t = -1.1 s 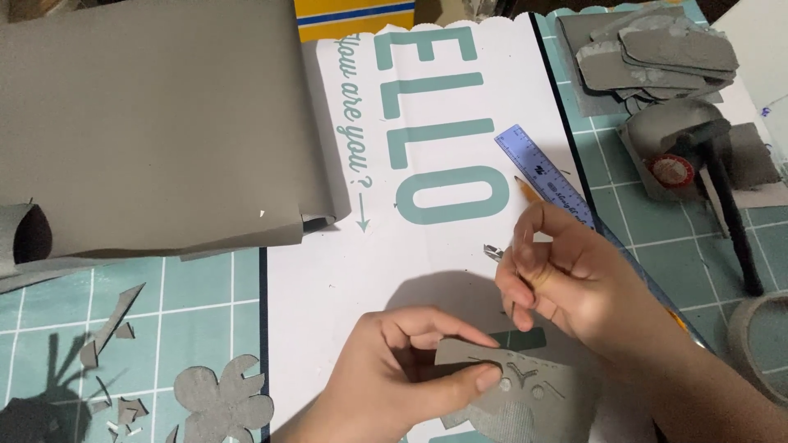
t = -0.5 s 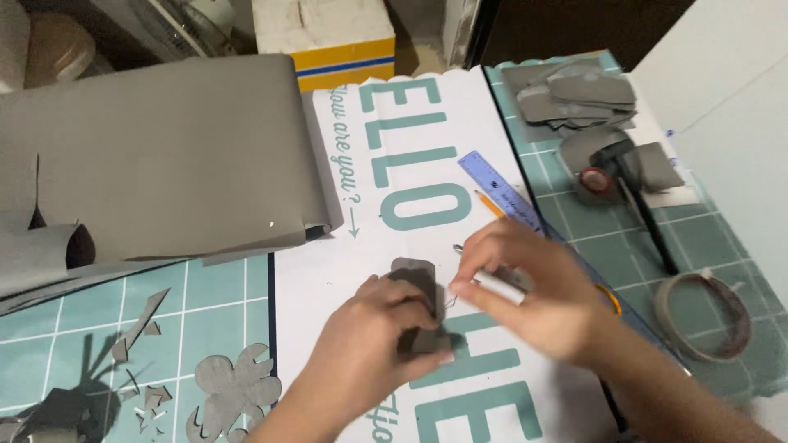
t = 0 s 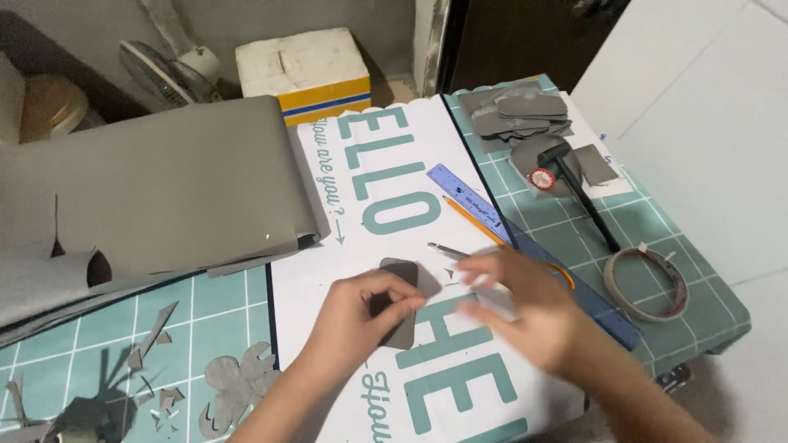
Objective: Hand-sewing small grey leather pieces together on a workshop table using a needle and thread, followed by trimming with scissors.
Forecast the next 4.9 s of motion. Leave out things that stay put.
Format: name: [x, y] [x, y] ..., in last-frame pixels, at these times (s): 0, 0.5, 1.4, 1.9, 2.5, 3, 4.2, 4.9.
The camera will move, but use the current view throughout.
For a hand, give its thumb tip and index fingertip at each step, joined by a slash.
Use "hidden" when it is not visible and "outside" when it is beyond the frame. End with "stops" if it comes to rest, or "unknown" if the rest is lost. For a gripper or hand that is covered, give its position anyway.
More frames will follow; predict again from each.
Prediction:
orange-handled scissors: [483, 263] [506, 274] [496, 386] [488, 350] [482, 349] [544, 338] [533, 287] [487, 251]
left hand: [422, 302]/[422, 303] [413, 283]/[418, 290] [440, 288]/[448, 280] [445, 294]/[452, 291] [443, 294]/[449, 290] [428, 285]/[440, 282] [422, 272]/[429, 274] [392, 281]/[370, 274]
right hand: [470, 302]/[471, 277] [548, 306]/[567, 292] [577, 393]/outside [564, 357]/[502, 428] [543, 356]/[513, 427] [534, 371]/[545, 421] [548, 327]/[562, 325] [467, 314]/[474, 307]

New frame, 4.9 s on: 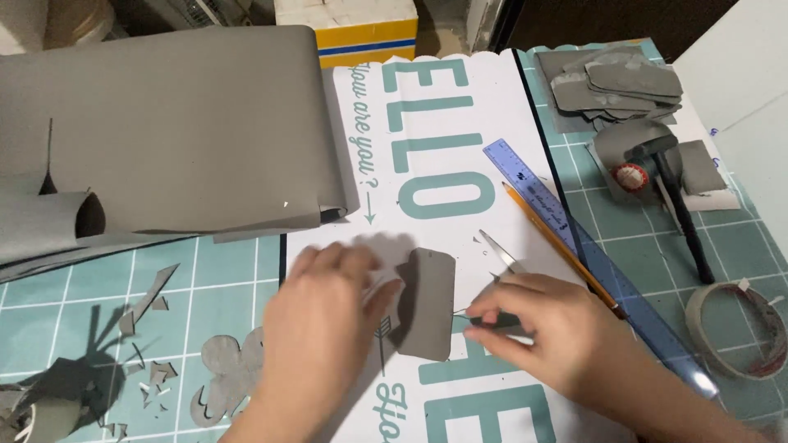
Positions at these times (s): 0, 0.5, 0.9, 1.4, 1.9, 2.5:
sewing needle with thread: [462, 315] [459, 299] [473, 306] [461, 302] [459, 296] [457, 286]
left hand: [393, 287]/[370, 276] [458, 306]/[452, 304] [470, 309]/[465, 306] [469, 309]/[468, 292] [459, 293]/[461, 291] [446, 288]/[453, 282]
right hand: [473, 333]/[481, 326] [468, 296]/[472, 305] [475, 300]/[480, 306] [467, 306]/[477, 312] [461, 305]/[457, 282] [461, 291]/[467, 300]

